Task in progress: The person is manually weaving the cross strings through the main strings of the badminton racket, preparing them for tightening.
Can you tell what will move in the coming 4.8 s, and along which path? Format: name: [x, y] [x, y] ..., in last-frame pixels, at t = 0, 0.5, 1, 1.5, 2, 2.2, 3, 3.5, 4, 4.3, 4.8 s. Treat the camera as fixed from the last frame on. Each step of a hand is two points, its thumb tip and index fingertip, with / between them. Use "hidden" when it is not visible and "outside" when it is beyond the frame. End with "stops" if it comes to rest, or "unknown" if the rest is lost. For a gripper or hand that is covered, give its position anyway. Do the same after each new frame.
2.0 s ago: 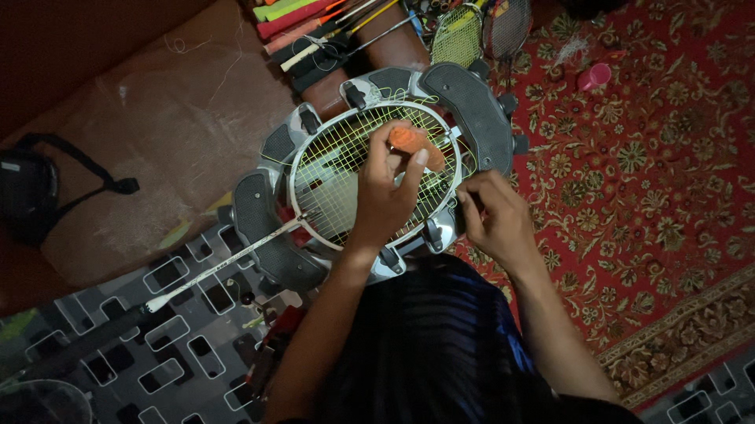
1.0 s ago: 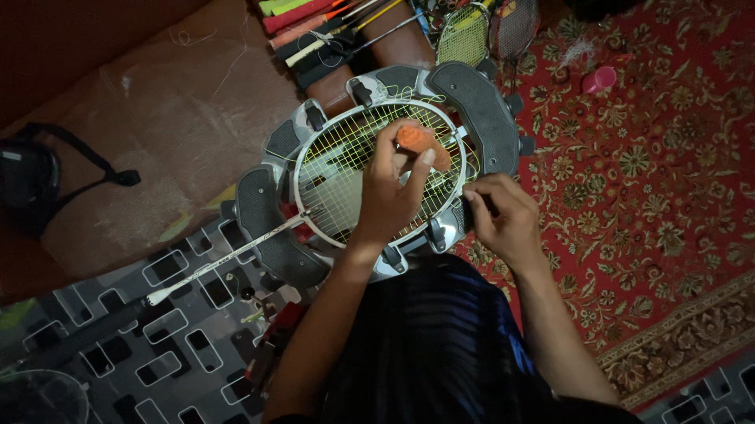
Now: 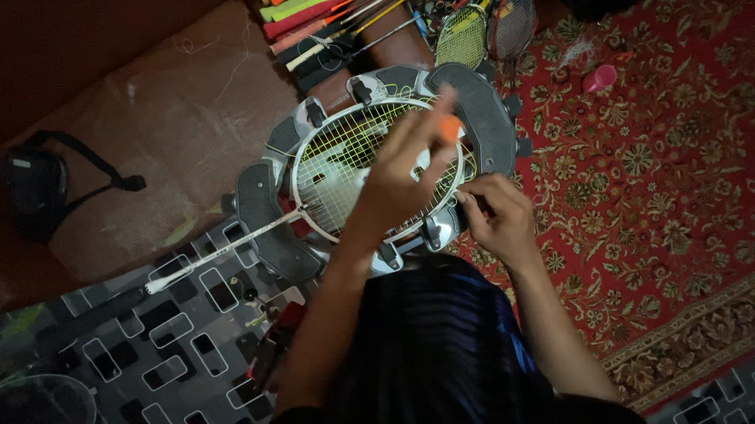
orange-handled stringing awl: [446, 130] [410, 194] [440, 209] [393, 219] [390, 155] [376, 168] stops
white badminton racket: [356, 180] [358, 181] [361, 181] [355, 180] [352, 183] [352, 184] [350, 172] [349, 165] stops
grey stringing machine turntable: [377, 174] [378, 176] [380, 177] [374, 176] [367, 183] [366, 182] [362, 176] [359, 172] stops
loose yellow racket string: [464, 185] [461, 191] [472, 194] [459, 208] [472, 186] [467, 191] [453, 241] [435, 248] [431, 249] stops
left hand: [454, 158]/[455, 116] [422, 202]/[413, 191] [442, 216]/[436, 214] [406, 227]/[402, 215] [401, 190]/[389, 158] [462, 299]/[468, 279] [427, 245]/[428, 245] [418, 253]/[422, 254] [418, 256]/[421, 255] [418, 256]/[421, 256] [439, 314]/[438, 303]
right hand: [459, 201]/[459, 197] [457, 205]/[456, 202] [475, 205]/[474, 196] [460, 223]/[461, 219] [481, 166]/[480, 155] [473, 178]/[478, 169] [465, 227]/[477, 206] [445, 242]/[465, 219] [444, 243]/[462, 221] [441, 246]/[460, 220] [435, 245]/[451, 225]

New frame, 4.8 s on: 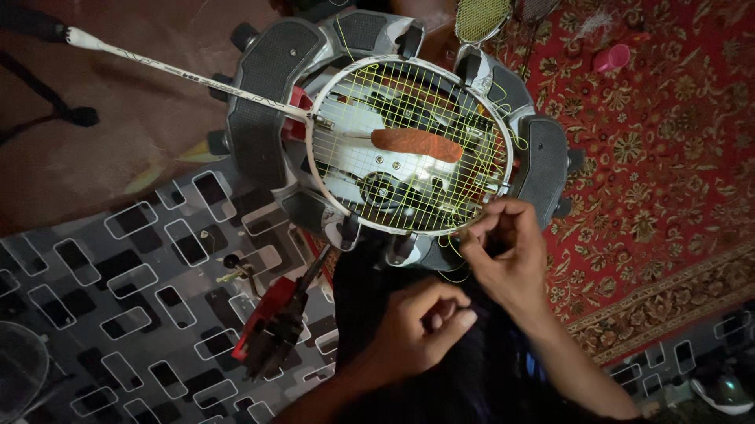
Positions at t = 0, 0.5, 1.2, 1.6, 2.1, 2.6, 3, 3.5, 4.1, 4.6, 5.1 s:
orange-handled stringing awl: [415, 143] [415, 143] [415, 143] [415, 143] [415, 143] [415, 143] [414, 147] [499, 191] [482, 200] [489, 204] [481, 207]
left hand: [467, 320]/[464, 305] [435, 288]/[444, 236] [440, 283]/[439, 234] [430, 278]/[440, 230] [426, 277]/[442, 228] [425, 279]/[439, 234] [429, 275]/[446, 233] [427, 275]/[446, 234] [431, 282]/[442, 235] [434, 283]/[436, 237] [431, 277]/[441, 238]
right hand: [464, 239]/[488, 219] [457, 242]/[484, 221] [454, 242]/[484, 224] [455, 242]/[484, 222] [457, 240]/[481, 220] [494, 211]/[509, 198] [437, 171]/[432, 139] [497, 208]/[492, 192] [478, 221]/[469, 197] [472, 220]/[468, 214] [473, 221]/[473, 210]

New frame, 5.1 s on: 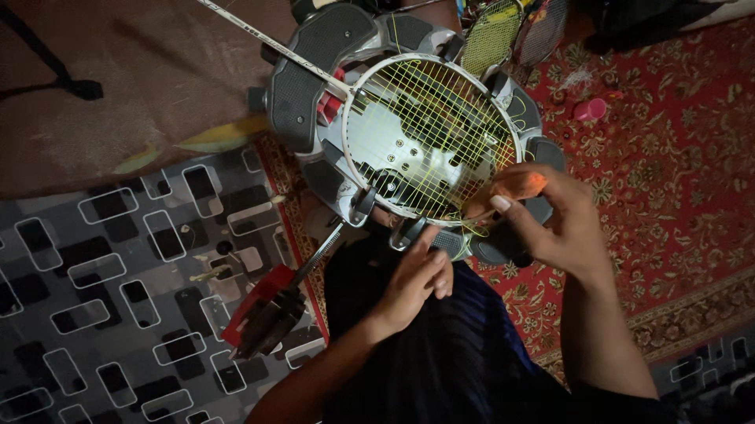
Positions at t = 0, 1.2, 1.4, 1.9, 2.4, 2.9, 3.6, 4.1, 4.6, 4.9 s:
loose yellow racket string: [465, 236] [462, 240] [453, 240] [451, 239] [448, 238] [449, 238] [454, 239] [468, 232] stops
left hand: [444, 264]/[451, 232] [445, 263]/[453, 248] [421, 249]/[450, 220] [441, 254]/[439, 239] [436, 243]/[437, 233] [437, 247]/[440, 239] [444, 256]/[443, 256] [473, 250]/[477, 242] [470, 246]/[473, 244] [467, 242]/[470, 243]
right hand: [497, 203]/[495, 196] [487, 208]/[489, 184] [484, 209]/[486, 185] [487, 211]/[490, 187] [491, 212]/[493, 187] [492, 209]/[494, 186] [494, 207]/[497, 186] [492, 205]/[496, 181] [494, 206]/[500, 184] [505, 201]/[512, 181]

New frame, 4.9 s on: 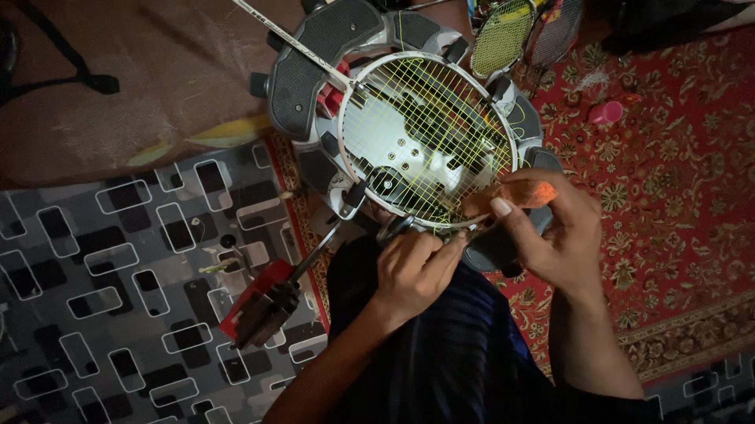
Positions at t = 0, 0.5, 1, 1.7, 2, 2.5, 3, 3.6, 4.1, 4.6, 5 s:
orange-handled stringing awl: [511, 196] [494, 201] [504, 202] [500, 203] [503, 200] [509, 200] [509, 201] [538, 159] [440, 137] [449, 134] [449, 134]
left hand: [459, 245]/[462, 246] [463, 253]/[469, 250] [456, 250]/[459, 250] [448, 245]/[452, 248] [448, 246]/[451, 250] [446, 245]/[451, 245] stops
right hand: [497, 205]/[505, 185] [475, 211]/[482, 191] [488, 210]/[498, 191] [484, 214]/[495, 192] [491, 206]/[500, 189] [496, 207]/[506, 193] [498, 205]/[507, 192] [515, 161]/[536, 167] [443, 178]/[454, 137] [446, 230]/[448, 220] [450, 225]/[453, 224]

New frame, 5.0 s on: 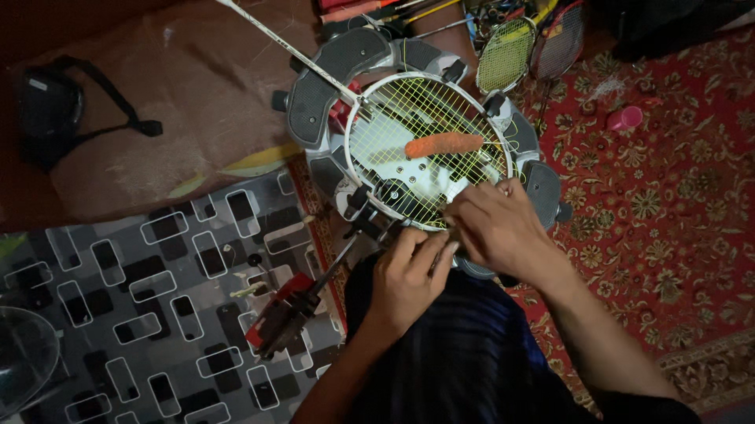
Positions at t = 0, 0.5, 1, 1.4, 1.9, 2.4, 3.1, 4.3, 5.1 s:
loose yellow racket string: [451, 232] [439, 219] [443, 219] [442, 214] [450, 218] [449, 224] [496, 223] [477, 223] [464, 232]
left hand: [455, 248]/[450, 243] [432, 221]/[431, 220] [442, 225]/[443, 223] [444, 217]/[447, 212] [447, 216]/[449, 209] [440, 210]/[440, 214] [449, 241]/[445, 221] [451, 242]/[453, 245] [440, 255]/[443, 253]
right hand: [452, 227]/[456, 226] [450, 220]/[448, 224] [447, 221]/[443, 222] [463, 224]/[454, 224] [473, 232]/[456, 223] [455, 228]/[456, 214] [541, 188]/[534, 193] [523, 208]/[521, 201] [489, 232]/[485, 225]

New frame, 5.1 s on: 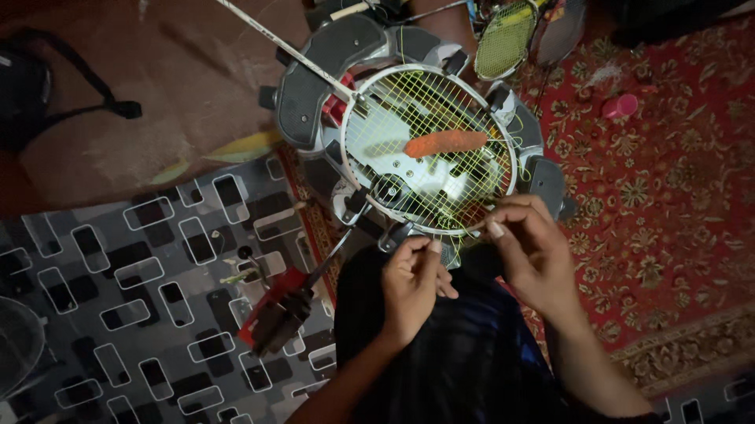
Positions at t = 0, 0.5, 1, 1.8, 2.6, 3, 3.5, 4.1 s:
loose yellow racket string: [462, 232] [446, 237] [444, 237] [452, 240] [459, 239] [455, 238] [456, 236] [458, 231]
left hand: [437, 253]/[439, 251] [423, 261]/[433, 236] [424, 263]/[444, 253] [437, 263]/[451, 231] [429, 269]/[447, 238] [422, 264]/[417, 265] [448, 254]/[437, 216] [444, 249]/[431, 210]
right hand: [489, 234]/[485, 227] [454, 238]/[476, 207] [450, 233]/[466, 217] [463, 234]/[451, 226] [475, 241]/[448, 218] [475, 250]/[450, 217] [482, 245]/[444, 216] [486, 238]/[445, 215]

